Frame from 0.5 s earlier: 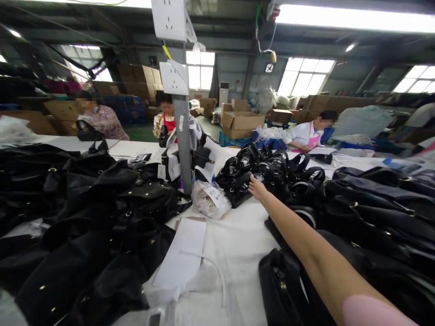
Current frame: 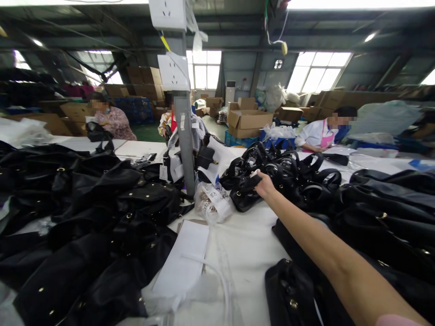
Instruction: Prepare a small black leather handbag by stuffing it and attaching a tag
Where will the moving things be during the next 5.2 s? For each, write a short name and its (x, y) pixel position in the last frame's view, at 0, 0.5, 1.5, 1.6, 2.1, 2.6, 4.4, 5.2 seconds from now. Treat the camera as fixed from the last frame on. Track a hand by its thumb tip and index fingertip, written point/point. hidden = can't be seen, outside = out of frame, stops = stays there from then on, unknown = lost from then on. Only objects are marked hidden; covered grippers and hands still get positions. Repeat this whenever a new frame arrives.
small black leather handbag: (245, 194) outside outside outside outside outside outside outside

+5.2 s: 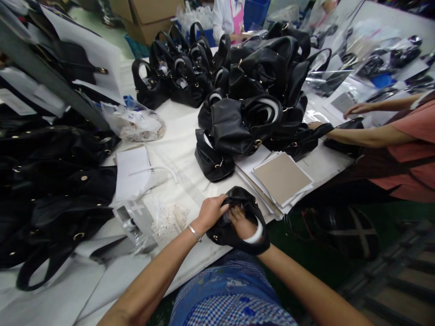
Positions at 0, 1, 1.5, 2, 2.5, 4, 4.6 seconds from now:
left hand: (228, 205)/(227, 201) (236, 216)/(240, 208) (227, 206)/(235, 205) (230, 198)/(224, 188) (209, 204)/(210, 197) (192, 261)/(183, 237) (220, 268)/(223, 269)
right hand: (234, 222)/(227, 212) (239, 215)/(242, 207) (243, 208)/(243, 200) unknown

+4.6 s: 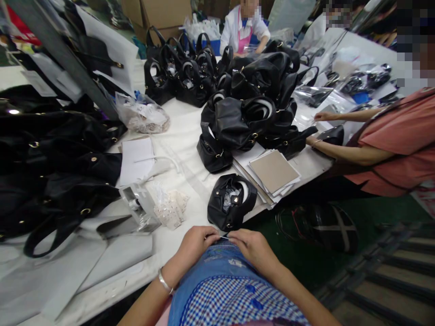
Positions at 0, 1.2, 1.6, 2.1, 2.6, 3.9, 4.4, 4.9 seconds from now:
white paper hang tag: hidden hidden hidden hidden (288, 270) (256, 249) (255, 236) hidden
left hand: (219, 237)/(221, 239) (233, 230)/(229, 225) (242, 229)/(235, 229) (228, 226)/(221, 222) (229, 233)/(226, 227) (232, 230)/(227, 227) unknown
right hand: (231, 239)/(225, 238) (261, 240)/(257, 243) (267, 241)/(263, 243) (272, 237)/(267, 239) (265, 236)/(260, 238) (236, 225)/(233, 227) (247, 233)/(241, 224) (237, 234)/(236, 232)

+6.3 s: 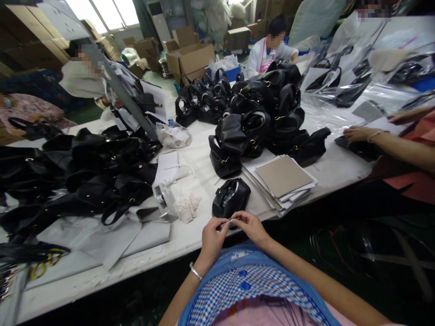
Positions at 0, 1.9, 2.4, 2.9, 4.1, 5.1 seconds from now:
small black leather handbag: (231, 200) (231, 200) (231, 200) (231, 200) (224, 207) (224, 208)
white paper hang tag: hidden hidden hidden (224, 225) hidden (213, 198)

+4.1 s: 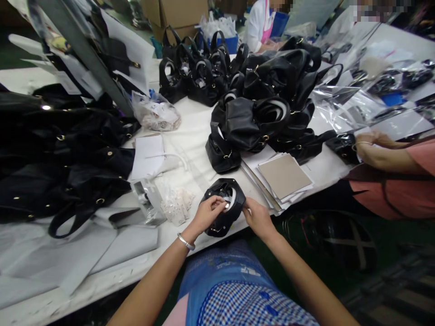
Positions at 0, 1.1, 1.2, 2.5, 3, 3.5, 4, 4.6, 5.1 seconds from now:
white paper hang tag: hidden (215, 202) (216, 204) (225, 206) hidden hidden hidden hidden hidden
left hand: (227, 204)/(227, 204) (210, 203)/(213, 204) (211, 205)/(213, 206) (223, 203)/(222, 201) (220, 201)/(224, 202) (212, 202)/(203, 191) (216, 202)/(219, 199) (218, 205)/(213, 200) (215, 205)/(211, 199)

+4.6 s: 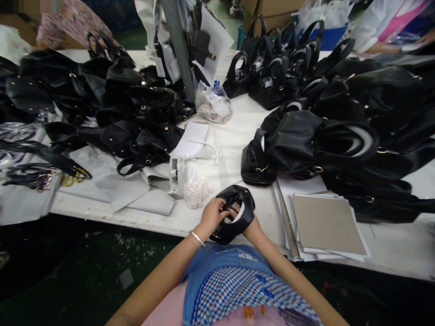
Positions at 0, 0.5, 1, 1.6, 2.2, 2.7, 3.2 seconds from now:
left hand: (229, 212)/(226, 205) (226, 211)/(225, 203) (223, 210)/(226, 202) (223, 208)/(223, 201) (220, 206)/(220, 199) (216, 205)/(216, 199) (219, 207)/(218, 202)
right hand: (232, 215)/(227, 210) (231, 208)/(230, 205) (240, 227)/(232, 214) unknown

